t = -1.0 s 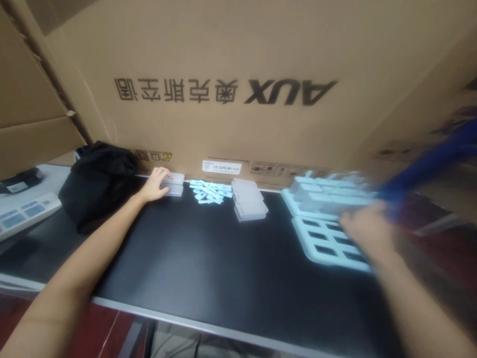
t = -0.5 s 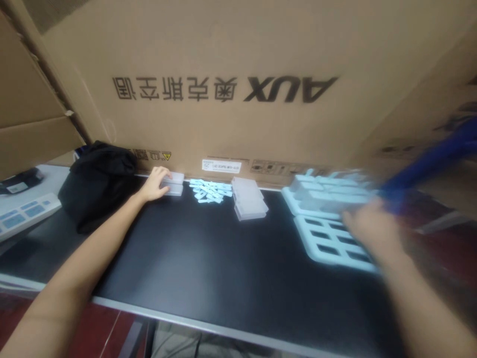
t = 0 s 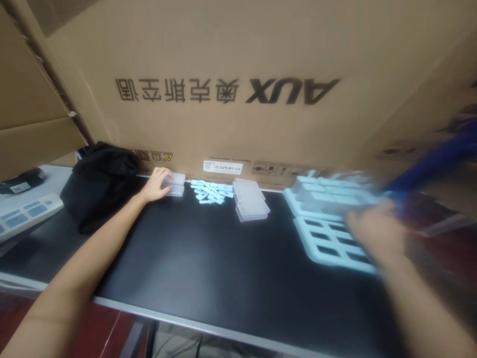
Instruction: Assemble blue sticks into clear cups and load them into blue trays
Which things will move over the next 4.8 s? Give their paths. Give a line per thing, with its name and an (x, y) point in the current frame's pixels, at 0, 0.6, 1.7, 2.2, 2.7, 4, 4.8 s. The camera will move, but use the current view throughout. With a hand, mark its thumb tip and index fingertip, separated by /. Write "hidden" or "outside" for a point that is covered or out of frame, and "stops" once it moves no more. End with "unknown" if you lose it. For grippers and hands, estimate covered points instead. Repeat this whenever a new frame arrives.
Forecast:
small light blue sticks: hidden hidden (289, 165) (220, 176) (210, 183) hidden hidden
left hand: (171, 188)/(172, 181) (174, 186)/(172, 181) (175, 186)/(173, 181) (175, 187)/(175, 181) (171, 181)/(175, 181) (166, 175)/(171, 177) (166, 176)/(167, 173)
right hand: (350, 205)/(382, 205) (349, 209)/(386, 209) (285, 178)/(288, 162) (218, 178)/(224, 170) (210, 183)/(212, 172) (172, 191)/(172, 188) (267, 173)/(266, 163)

